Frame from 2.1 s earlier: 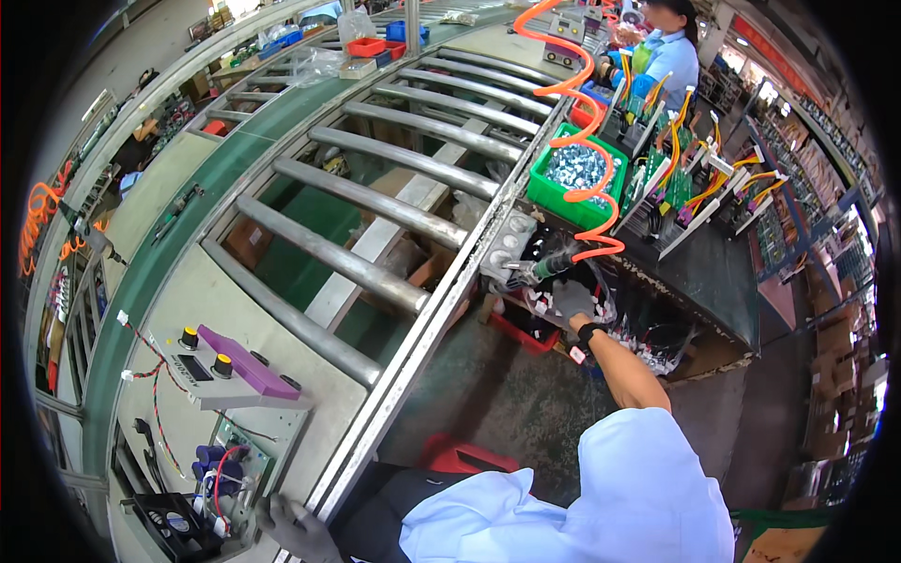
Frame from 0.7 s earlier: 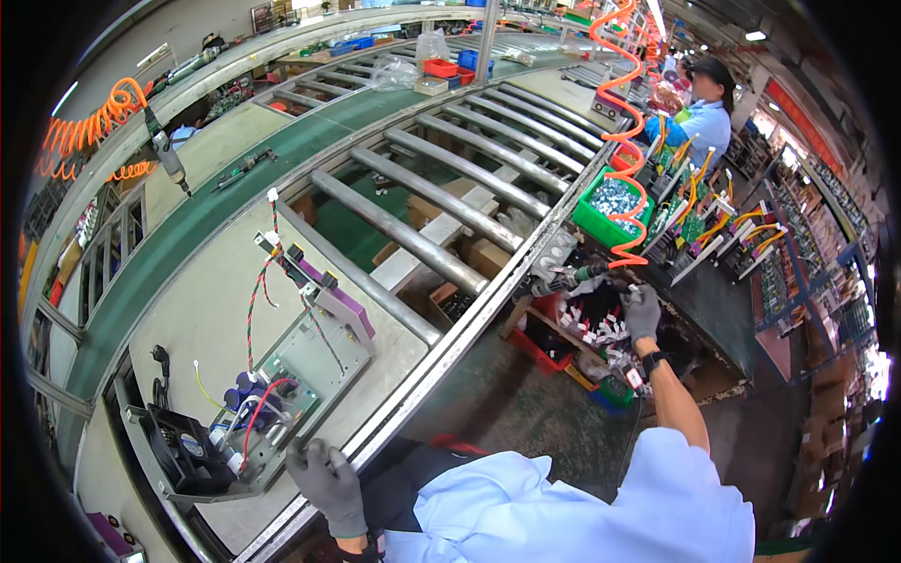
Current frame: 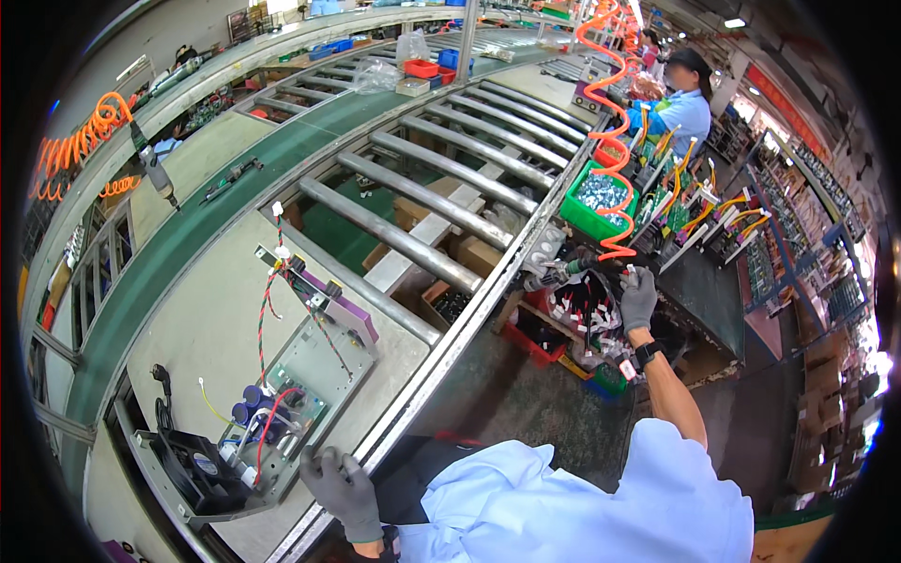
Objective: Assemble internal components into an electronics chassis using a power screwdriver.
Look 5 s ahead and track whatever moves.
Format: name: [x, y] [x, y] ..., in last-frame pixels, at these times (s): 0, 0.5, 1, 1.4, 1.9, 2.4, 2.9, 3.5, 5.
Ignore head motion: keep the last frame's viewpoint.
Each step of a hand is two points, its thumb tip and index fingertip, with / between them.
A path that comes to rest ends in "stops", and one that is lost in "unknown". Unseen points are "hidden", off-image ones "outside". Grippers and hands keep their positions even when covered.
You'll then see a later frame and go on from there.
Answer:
black sleeved cable with white connector: [626, 281] [612, 234] [258, 247] [310, 253] [311, 256] [309, 261] [319, 280] [279, 344] [279, 344]
left hand: [344, 460]/[332, 451] [357, 456]/[343, 449] [357, 455]/[343, 448] [357, 455]/[344, 448] [358, 455]/[345, 448] [363, 452]/[348, 444] [372, 446]/[354, 439] [359, 439]/[341, 432] [398, 436]/[387, 423]
right hand: [635, 269]/[634, 267] [616, 126]/[599, 111] [259, 357]/[260, 351] [295, 379]/[301, 369] [289, 386]/[301, 376] [287, 384]/[302, 379] [285, 393]/[302, 383] [217, 361]/[222, 344] [726, 230]/[718, 248]

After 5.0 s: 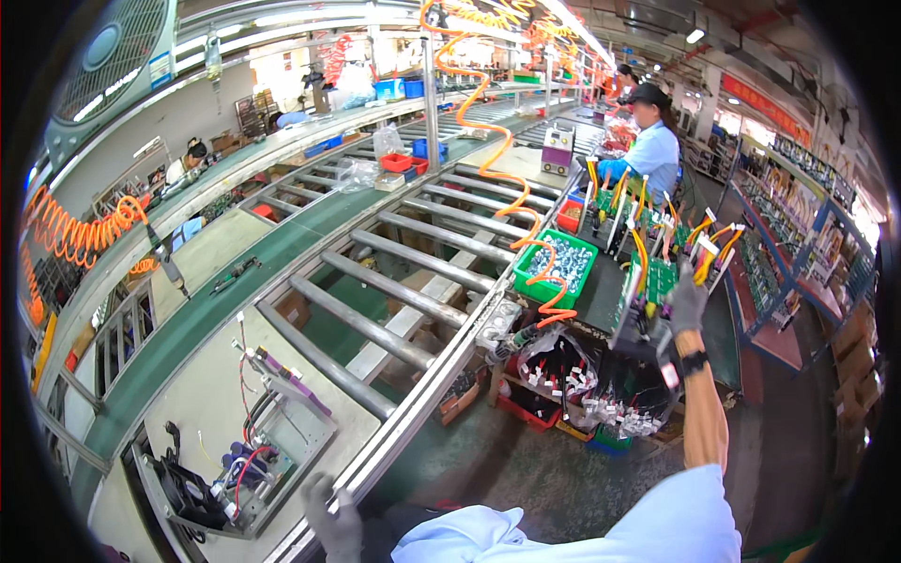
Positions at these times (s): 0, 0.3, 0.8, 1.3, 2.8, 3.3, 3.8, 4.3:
green circuit board assembly with copper bars: [652, 298] [647, 364] [465, 446] [260, 459] [255, 470] [241, 519] [167, 507] [184, 479]
left hand: [343, 493]/[333, 481] [468, 481]/[458, 460] [460, 484]/[448, 446] [315, 523]/[216, 503] [256, 552]/[266, 522] outside/[232, 526] outside/[174, 527] [183, 535]/[169, 512]
right hand: [688, 263]/[683, 285] [709, 335]/[704, 364] [598, 459]/[595, 484] [424, 457]/[408, 423] [340, 497]/[315, 473] [295, 522]/[257, 471] [265, 373]/[234, 331] [243, 369]/[247, 362]

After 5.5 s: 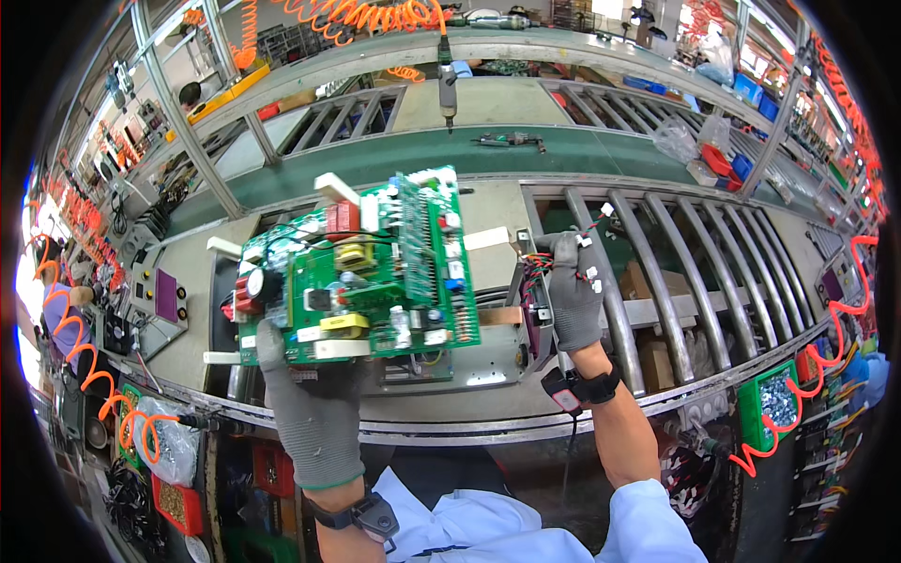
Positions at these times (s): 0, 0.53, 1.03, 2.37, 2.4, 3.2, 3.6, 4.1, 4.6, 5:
green circuit board assembly with copper bars: [359, 274] [365, 278] [397, 286] [420, 307] [420, 306] [432, 307] [427, 297] [411, 300] [409, 303] [403, 298]
twisted red and black wires with white plugs: [556, 256] [556, 256] [554, 256] [565, 247] [567, 247] [568, 251] [537, 266] stops
left hand: [255, 331]/[298, 305] [255, 334]/[298, 308] [315, 318]/[332, 307] [381, 324]/[361, 329] [381, 324]/[361, 330] [409, 314]/[372, 354] [409, 347]/[394, 350] [383, 385]/[380, 387] [386, 388]/[385, 391] [379, 387]/[379, 394]
right hand: [564, 236]/[542, 245] [565, 235]/[546, 245] [566, 234]/[548, 245] [577, 225]/[557, 235] [577, 225]/[558, 236] [578, 231]/[559, 233] [439, 370]/[436, 284] [425, 347]/[390, 283] [426, 348]/[389, 287] [427, 338]/[393, 276]

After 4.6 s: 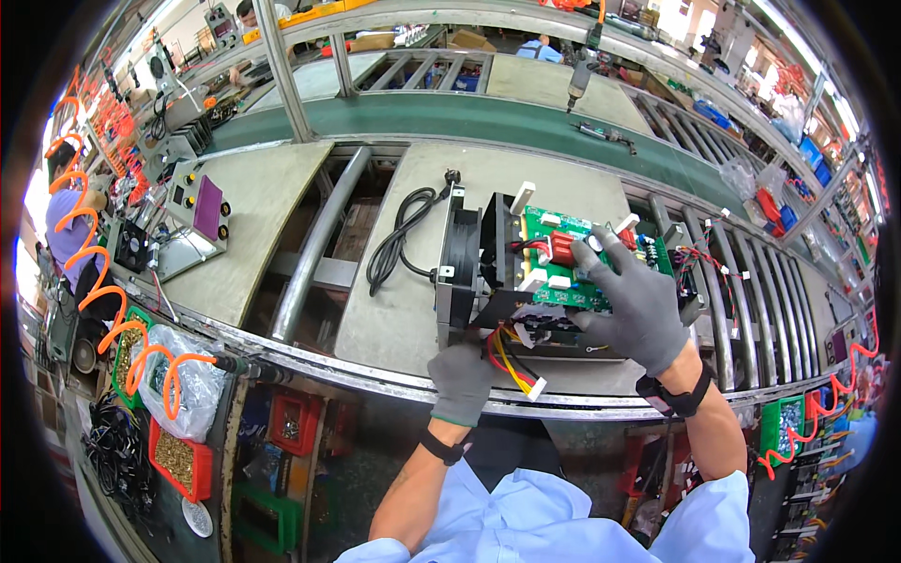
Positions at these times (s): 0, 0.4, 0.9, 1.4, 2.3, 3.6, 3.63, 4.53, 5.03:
green circuit board assembly with copper bars: [584, 263] [579, 257] [573, 257] [580, 255] [575, 261] [577, 274] [577, 274] [540, 269] [484, 258]
metal chassis with fan and purple panel: [556, 324] [556, 324] [556, 324] [556, 324] [556, 324] [556, 324] [556, 324] [507, 328] [488, 314]
left hand: [483, 351]/[480, 354] [478, 349]/[475, 357] [483, 343]/[472, 351] [481, 340]/[476, 339] [489, 346]/[479, 353] [505, 340]/[489, 307] [505, 341]/[488, 310] [457, 354]/[447, 354] [407, 328]/[401, 332]
right hand: [581, 312]/[577, 242] [584, 302]/[581, 232] [587, 299]/[579, 230] [598, 298]/[590, 231] [591, 304]/[582, 241] [573, 319]/[569, 255] [572, 320]/[568, 256] [545, 314]/[540, 250] outside

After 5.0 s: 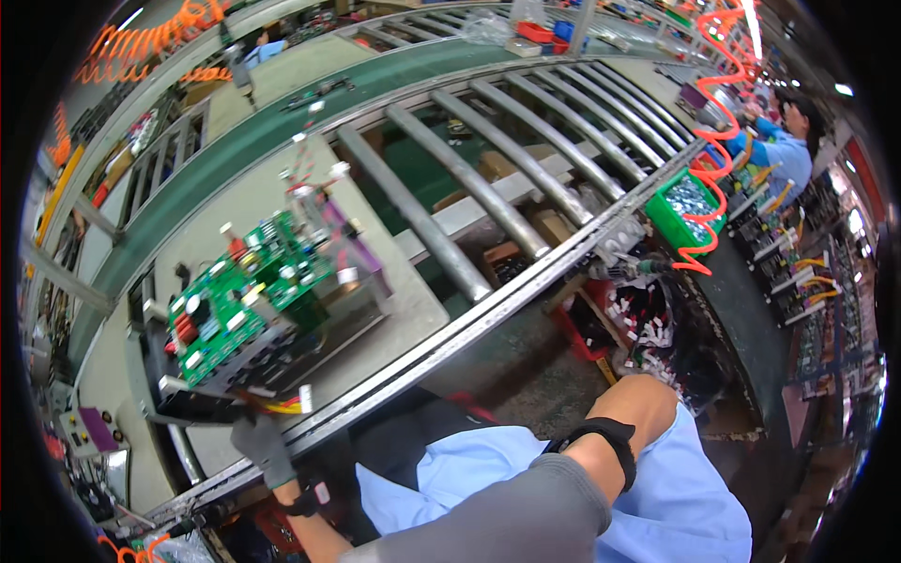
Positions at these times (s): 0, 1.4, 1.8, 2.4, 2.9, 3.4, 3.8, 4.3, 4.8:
pneumatic right-angle driver: [201, 517] [209, 517] [205, 513] [299, 550] [340, 456] [336, 449] [336, 444] [315, 435] [315, 421]
metal chassis with fan and purple panel: [275, 352] [247, 379] stops
left hand: [250, 404]/[253, 408] [228, 531]/[231, 512] [212, 507]/[212, 506] [292, 561]/[301, 546] [372, 469]/[364, 441] [375, 464]/[376, 442] [383, 461]/[381, 435] [368, 427]/[364, 416] [376, 400]/[364, 384]

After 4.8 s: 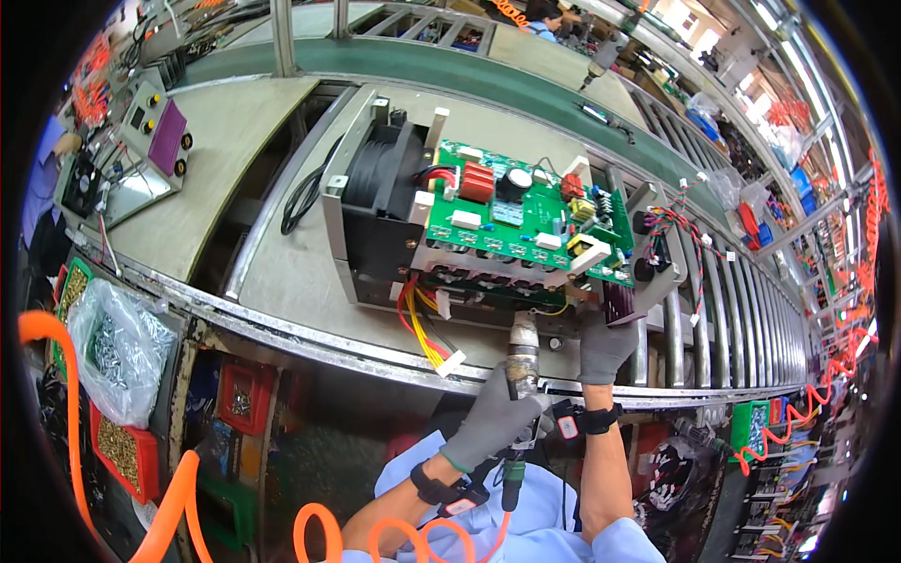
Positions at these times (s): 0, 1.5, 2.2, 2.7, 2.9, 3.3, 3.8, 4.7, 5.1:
pneumatic right-angle driver: [522, 383] [527, 374] [478, 407] [491, 403] [495, 400] [501, 396] [527, 375] [542, 372] [547, 377]
left hand: [546, 399]/[532, 376] [555, 388]/[540, 368] [501, 423]/[491, 408] [508, 430]/[501, 410] [516, 427]/[506, 406] [525, 424]/[513, 402] [551, 384]/[540, 373] [557, 331]/[558, 344] [562, 331]/[560, 345]
right hand: [597, 305]/[603, 293] [582, 324]/[607, 309] [552, 356]/[557, 346] [570, 339]/[560, 337] [573, 339]/[560, 339] [572, 337]/[562, 341] [572, 339]/[595, 325] [566, 335]/[581, 330] [574, 333]/[585, 314]

